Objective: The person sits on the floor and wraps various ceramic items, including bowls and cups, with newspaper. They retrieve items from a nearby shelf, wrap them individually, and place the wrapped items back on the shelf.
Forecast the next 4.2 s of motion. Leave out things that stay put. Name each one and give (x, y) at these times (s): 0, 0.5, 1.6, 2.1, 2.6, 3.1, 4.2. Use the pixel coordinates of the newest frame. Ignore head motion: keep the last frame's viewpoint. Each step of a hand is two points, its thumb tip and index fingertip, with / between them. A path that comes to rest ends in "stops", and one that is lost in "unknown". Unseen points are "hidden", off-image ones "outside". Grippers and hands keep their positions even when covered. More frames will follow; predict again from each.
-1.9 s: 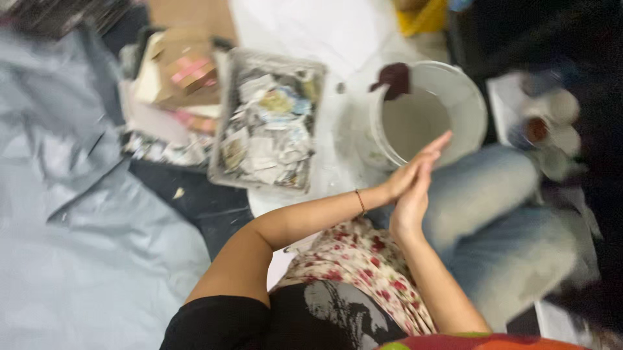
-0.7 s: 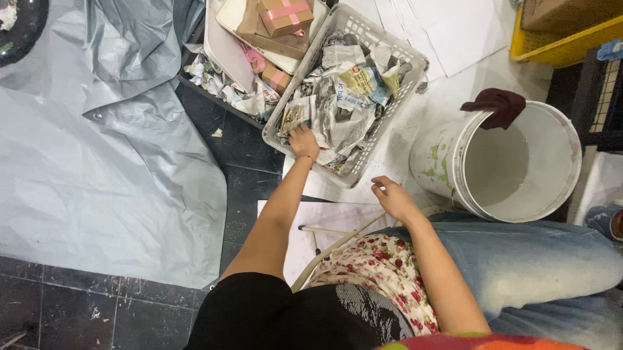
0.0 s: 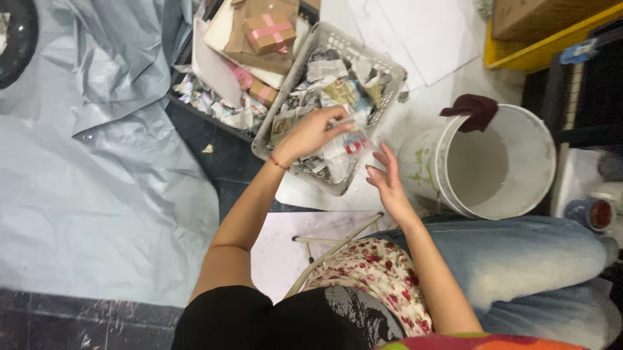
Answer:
newspaper sheet with red masthead: (343, 146) (457, 188) (596, 328) (565, 317) (525, 309) (541, 317) (555, 289)
small brown ceramic cup: (601, 214) (601, 214) (601, 214) (601, 214) (601, 214) (606, 209) outside
left hand: (348, 130)/(345, 123) (444, 210)/(444, 146) (583, 254)/(601, 236) (564, 266)/(616, 269) (597, 249)/outside (590, 209)/(606, 211) outside
right hand: (373, 170)/(383, 147) (473, 198)/(471, 194) outside outside (546, 307)/(576, 306) (590, 293)/(594, 302) (620, 304)/(617, 308)

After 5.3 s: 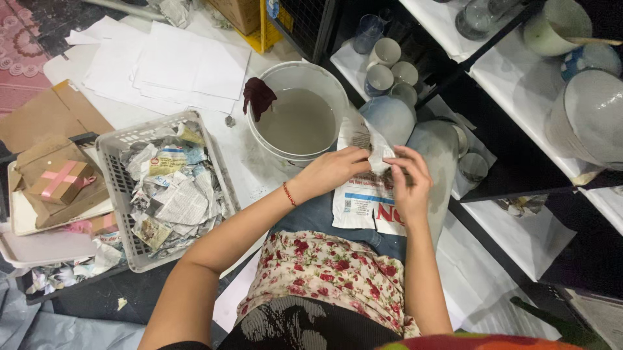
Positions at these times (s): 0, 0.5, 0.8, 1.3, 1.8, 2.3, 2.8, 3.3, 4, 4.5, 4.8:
newspaper sheet with red masthead: (368, 185) (365, 188) (366, 190) (366, 194) (361, 176) (349, 164) (364, 157) (373, 158) (440, 194) (531, 186) (542, 153)
small brown ceramic cup: (382, 171) (373, 165) (371, 164) hidden hidden hidden hidden hidden hidden hidden hidden
left hand: (355, 172)/(371, 166) (361, 136)/(351, 115) (363, 153)/(368, 144) (370, 179)/(358, 161) (362, 174)/(371, 156) (335, 180)/(330, 164) (362, 167)/(357, 158) (357, 176)/(368, 165) (419, 199)/(437, 180) (506, 173)/(519, 155) (493, 170)/(507, 132)
right hand: (394, 166)/(389, 161) (382, 156)/(390, 141) (379, 155)/(386, 144) (388, 219)/(398, 192) (377, 165)/(381, 158) (358, 175)/(368, 166) (361, 176)/(370, 164) (365, 179)/(375, 169) (420, 210)/(431, 199) (501, 202)/(514, 191) (516, 172)/(538, 164)

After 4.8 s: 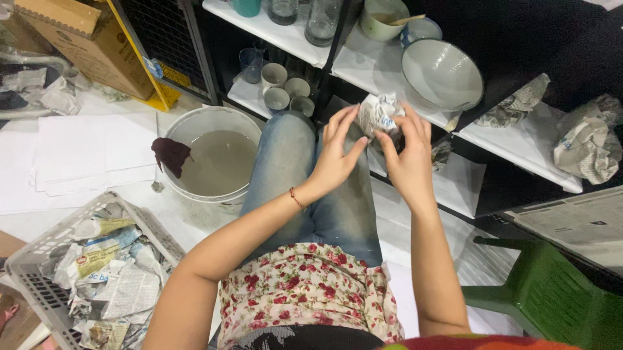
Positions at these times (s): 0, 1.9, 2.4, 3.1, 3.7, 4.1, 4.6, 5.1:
newspaper sheet with red masthead: (380, 115) hidden hidden (622, 132) (622, 132) hidden hidden hidden

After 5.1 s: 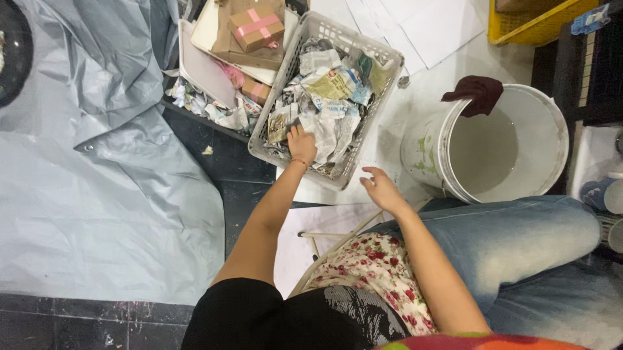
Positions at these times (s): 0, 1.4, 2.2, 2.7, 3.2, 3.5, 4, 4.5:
crumpled grey newspaper piece: (326, 134) (410, 156) (361, 43) stops
newspaper sheet with blue headline: hidden hidden hidden (284, 112) (392, 157) (452, 215) (461, 235) (558, 293)
left hand: (315, 144)/(312, 134) (396, 169)/(405, 160) (290, 130)/(283, 125) (298, 123)/(291, 123) (378, 175)/(374, 133) (434, 179)/(437, 172) (472, 204)/(474, 189) (553, 294)/(563, 256)
right hand: (361, 180)/(363, 169) (441, 163)/(414, 150) (376, 185)/(382, 174) (378, 185)/(383, 173) (401, 192)/(395, 174) (487, 222)/(510, 221) (483, 259)/(510, 239) (504, 319)/(562, 328)

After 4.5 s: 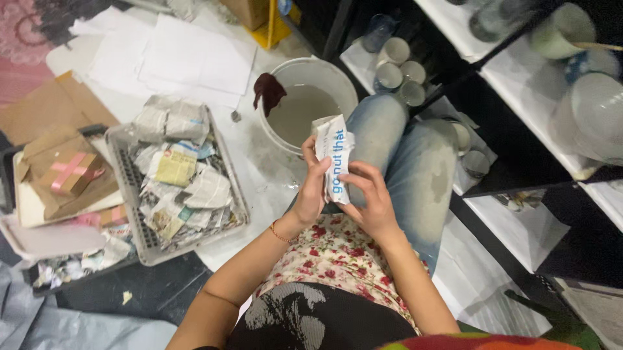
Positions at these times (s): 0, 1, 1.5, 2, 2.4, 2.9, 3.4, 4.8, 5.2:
newspaper sheet with blue headline: (332, 158) (370, 140) (388, 176) (372, 173) (363, 170) (367, 167) (373, 167) (380, 158) (377, 160)
striped ceramic cup: (411, 93) (411, 93) (411, 93) (411, 93) (411, 93) (408, 89) (401, 70) (398, 157) (392, 162)
left hand: (327, 161)/(323, 137) (405, 192)/(400, 142) (357, 109)/(358, 105) (367, 117)/(353, 79) (395, 98)/(400, 97) (402, 98)/(401, 99) (399, 87)/(394, 79) (387, 178)/(386, 164) (364, 150)/(345, 112)
right hand: (332, 200)/(342, 175) (415, 178)/(414, 174) (462, 168)/(462, 163) (426, 166)/(426, 143) (387, 132)/(387, 122) (386, 125)/(393, 119) (407, 121)/(408, 121) (410, 162)/(414, 156) (402, 158)/(417, 151)

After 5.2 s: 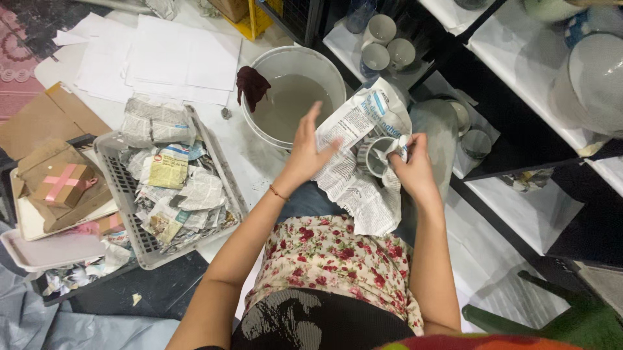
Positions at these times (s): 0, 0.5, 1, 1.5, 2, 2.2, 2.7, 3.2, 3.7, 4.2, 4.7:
newspaper sheet with blue headline: (364, 156) (354, 165) (367, 112) (344, 121) (339, 125) (334, 126) (334, 129) (355, 149) (358, 145) (356, 144) (369, 150)
striped ceramic cup: (380, 157) (376, 160) (363, 165) (356, 175) (352, 167) (353, 165) (346, 167) (351, 178) (349, 167) hidden hidden
left hand: (346, 148)/(323, 108) (378, 186)/(378, 136) (368, 180)/(359, 149) (366, 183)/(351, 152) (355, 157)/(347, 145) (347, 154)/(343, 146) (353, 177)/(339, 143) (358, 201)/(356, 162) (359, 183)/(357, 151) (350, 187)/(359, 158) (348, 184)/(350, 143)
right hand: (390, 152)/(405, 143) (396, 151)/(399, 142) (419, 137)/(412, 126) (412, 172)/(431, 158) (371, 189)/(363, 162) (372, 182)/(364, 150) (366, 174)/(360, 163) (376, 162)/(390, 155) (354, 202)/(358, 170) (360, 185)/(360, 146) (403, 167)/(404, 146)

